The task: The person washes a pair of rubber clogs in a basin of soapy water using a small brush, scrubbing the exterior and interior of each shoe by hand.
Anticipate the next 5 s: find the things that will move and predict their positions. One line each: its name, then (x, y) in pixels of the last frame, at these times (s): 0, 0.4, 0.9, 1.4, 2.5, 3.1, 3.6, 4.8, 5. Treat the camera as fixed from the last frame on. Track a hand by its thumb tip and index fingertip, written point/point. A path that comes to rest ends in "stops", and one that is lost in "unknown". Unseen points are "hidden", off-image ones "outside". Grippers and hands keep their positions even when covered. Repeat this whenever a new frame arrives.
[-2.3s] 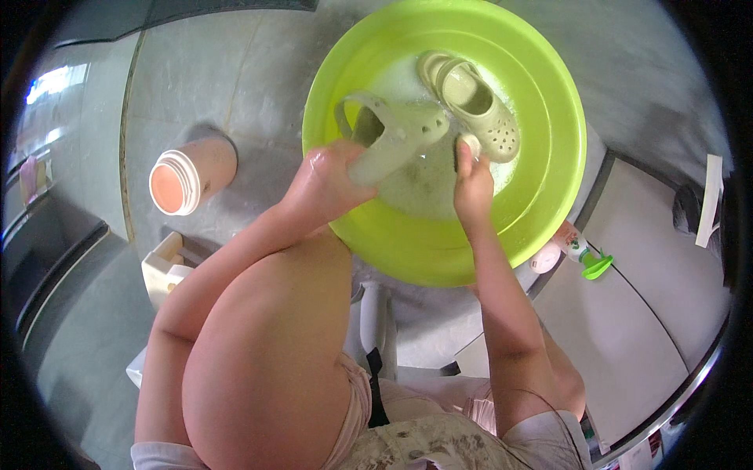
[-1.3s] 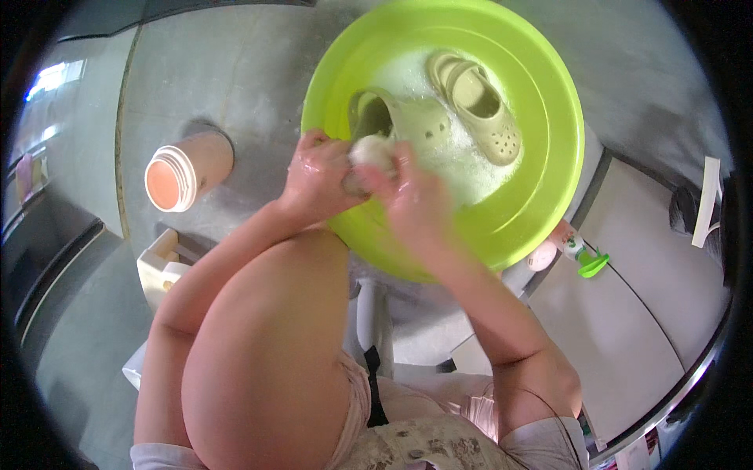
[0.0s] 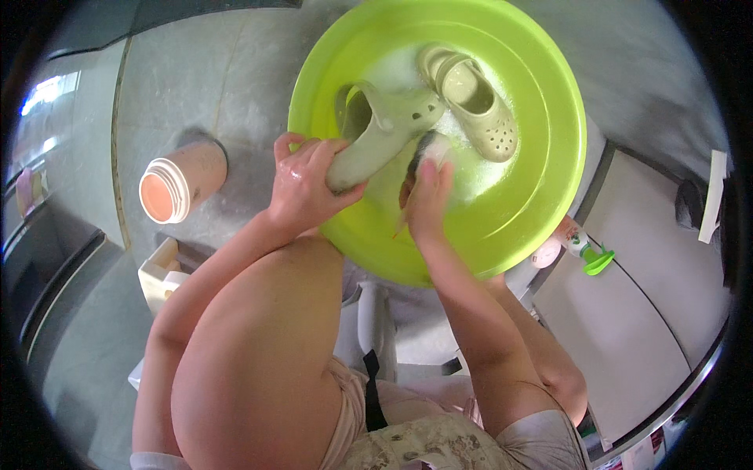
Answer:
pale green rubber clog: (380, 132) (377, 121) (371, 123) (376, 144) (397, 121) (438, 118) (391, 145) (358, 114) (343, 123)
small white scrub brush: (431, 155) (395, 131) (427, 117) (403, 124) (469, 117) (524, 73) (436, 106) (344, 120) (372, 109)
left hand: (362, 184)/(346, 153) (363, 178)/(347, 146) (357, 174)/(342, 145) (357, 196)/(357, 169) (349, 200)/(344, 187) (355, 181)/(349, 150) (367, 148)/(361, 100) (355, 138)/(330, 100) (359, 138)/(332, 99)
right hand: (407, 159)/(414, 157) (394, 126)/(415, 125) (423, 114)/(435, 127) (404, 118)/(430, 123) (460, 101)/(444, 111) (469, 82)/(504, 70) (427, 108)/(443, 105) (356, 120)/(383, 114) (367, 116)/(388, 115)

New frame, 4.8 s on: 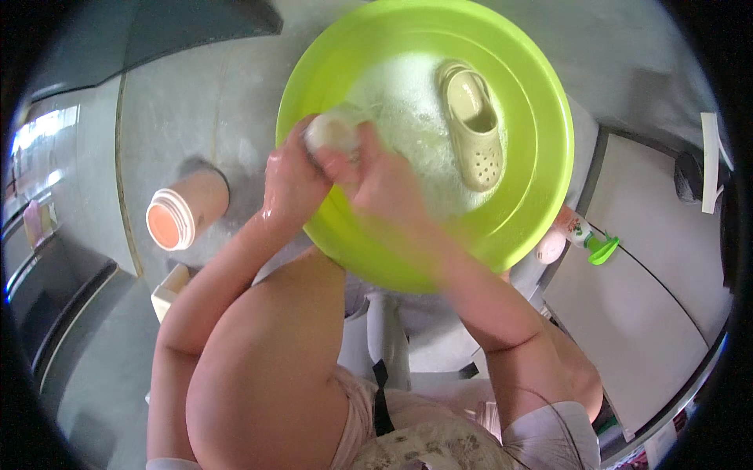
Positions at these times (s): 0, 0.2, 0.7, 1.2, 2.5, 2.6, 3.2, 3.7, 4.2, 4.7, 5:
pale green rubber clog: (347, 132) (335, 142) (365, 147) (330, 135) (370, 155) (375, 153) (386, 115) (390, 136) (360, 122) (358, 134) (376, 147)
small white scrub brush: (333, 139) (359, 125) (417, 86) (321, 143) (427, 93) (420, 94) (422, 94) (408, 116) (390, 100) (387, 123) (413, 129)
left hand: (347, 155)/(320, 121) (350, 154)/(322, 119) (354, 159)/(327, 114) (339, 170)/(329, 123) (335, 186)/(344, 137) (343, 187)/(353, 134) (393, 133)/(370, 82) (408, 155)/(390, 99) (379, 141)/(357, 73) (348, 161)/(325, 106) (351, 183)/(330, 113)
right hand: (342, 138)/(370, 129) (353, 133)/(377, 129) (407, 88)/(430, 93) (355, 139)/(374, 124) (411, 108)/(431, 113) (409, 107)/(418, 108) (392, 127)/(415, 133) (413, 125)/(447, 137) (388, 113)/(402, 126) (387, 130)/(373, 162) (390, 147)/(393, 165)

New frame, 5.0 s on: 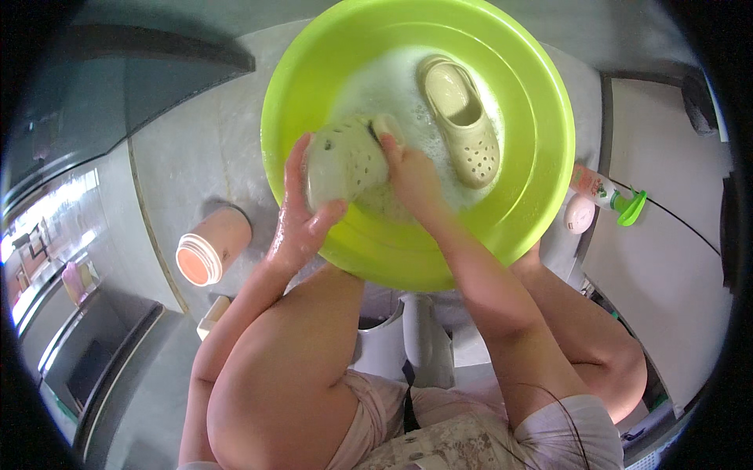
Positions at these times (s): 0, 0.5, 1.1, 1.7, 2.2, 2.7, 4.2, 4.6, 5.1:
pale green rubber clog: (348, 161) (365, 175) (306, 136) (350, 144) (361, 149) (367, 156) (417, 68) (404, 77) (371, 125)
small white scrub brush: (386, 133) (412, 147) (397, 124) (324, 151) (326, 158) (337, 151) (471, 126) (448, 137) (435, 155)
left hand: (332, 201)/(298, 141) (343, 210)/(323, 157) (273, 195)/(235, 141) (322, 183)/(303, 129) (318, 195)/(304, 140) (311, 198)/(302, 137) (366, 179)/(352, 154) (354, 154)/(341, 142) (373, 174)/(372, 141)
right hand: (365, 157)/(379, 171) (415, 157)/(404, 193) (387, 146)/(403, 121) (335, 142)/(332, 129) (336, 148)/(332, 139) (342, 133)/(346, 130) (420, 115)/(480, 95) (393, 127)/(454, 107) (415, 131)/(424, 125)

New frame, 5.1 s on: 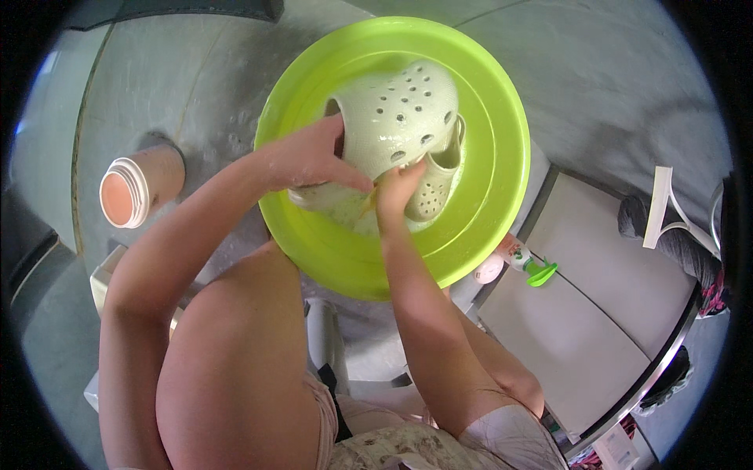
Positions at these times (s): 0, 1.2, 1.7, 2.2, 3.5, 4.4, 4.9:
pale green rubber clog: (379, 132) (348, 153) (341, 153) (344, 139) (330, 89) (322, 59) (327, 39)
small white scrub brush: (394, 179) (399, 126) (395, 124) (415, 98) (374, 70) (388, 64) (347, 78)
left hand: (365, 176)/(367, 145) (367, 191)/(374, 154) (366, 187)/(372, 150) (354, 185)/(368, 149) (302, 74)/(347, 77) (332, 93)/(331, 65) (335, 64)/(347, 60)
right hand: (388, 151)/(395, 149) (388, 138)/(402, 111) (396, 133)/(401, 116) (414, 105)/(427, 97) (359, 83)/(394, 56) (367, 51)/(398, 42) (350, 69)/(389, 42)

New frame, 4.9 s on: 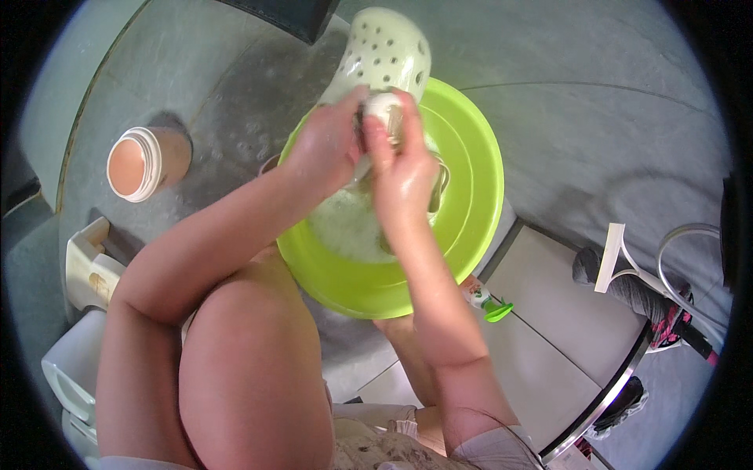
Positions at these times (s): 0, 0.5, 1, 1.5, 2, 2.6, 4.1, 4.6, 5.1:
pale green rubber clog: (371, 80) (411, 136) (390, 173) (357, 162) (362, 165) (355, 166) (360, 162) stops
small white scrub brush: (382, 120) (482, 163) (400, 185) (333, 205) (388, 186) (367, 173) (354, 200) (377, 164) (364, 176)
left hand: (373, 104)/(380, 102) (399, 135)/(402, 124) (400, 163)/(390, 160) (305, 196)/(361, 171) (313, 194)/(350, 177) (313, 205)/(336, 202) (323, 200)/(342, 194) stops
right hand: (391, 114)/(420, 97) (495, 157)/(477, 156) (431, 182)/(402, 152) (383, 176)/(358, 156) (386, 184)/(381, 185) (364, 172)/(372, 181) (360, 198)/(359, 203) (382, 164)/(385, 175) (382, 171)/(381, 177)

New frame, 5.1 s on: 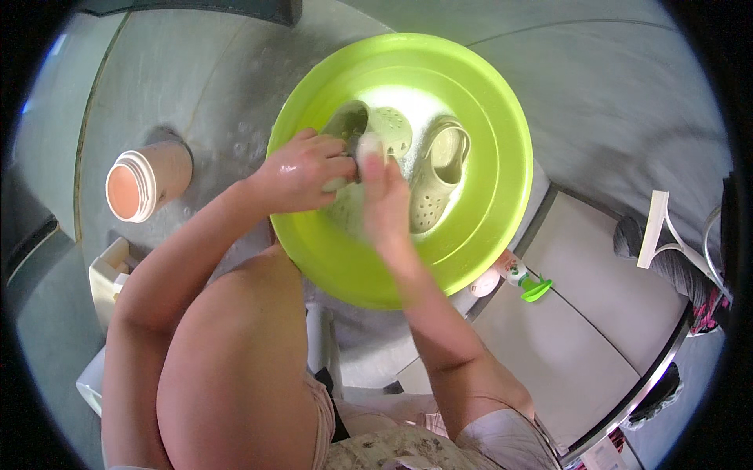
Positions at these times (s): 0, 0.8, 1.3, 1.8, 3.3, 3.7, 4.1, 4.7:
pale green rubber clog: (359, 136) (359, 132) (365, 135) (355, 136) (360, 192) (352, 206) (387, 176) (393, 144)
small white scrub brush: (371, 155) (405, 135) (387, 168) (368, 147) (393, 150) (376, 216) (393, 206) (422, 185)
left hand: (331, 190)/(347, 176) (331, 183)/(337, 170) (330, 192)/(339, 171) (321, 198)/(327, 157) (349, 195)/(372, 201) (335, 152)/(391, 223) (388, 193)/(405, 169) (419, 186)/(439, 141)
right hand: (387, 147)/(392, 153) (408, 131)/(401, 153) (378, 168)/(389, 168) (374, 157)/(373, 178) (382, 153)/(397, 144) (365, 232)/(382, 190) (395, 206)/(426, 172) (416, 181)/(447, 152)

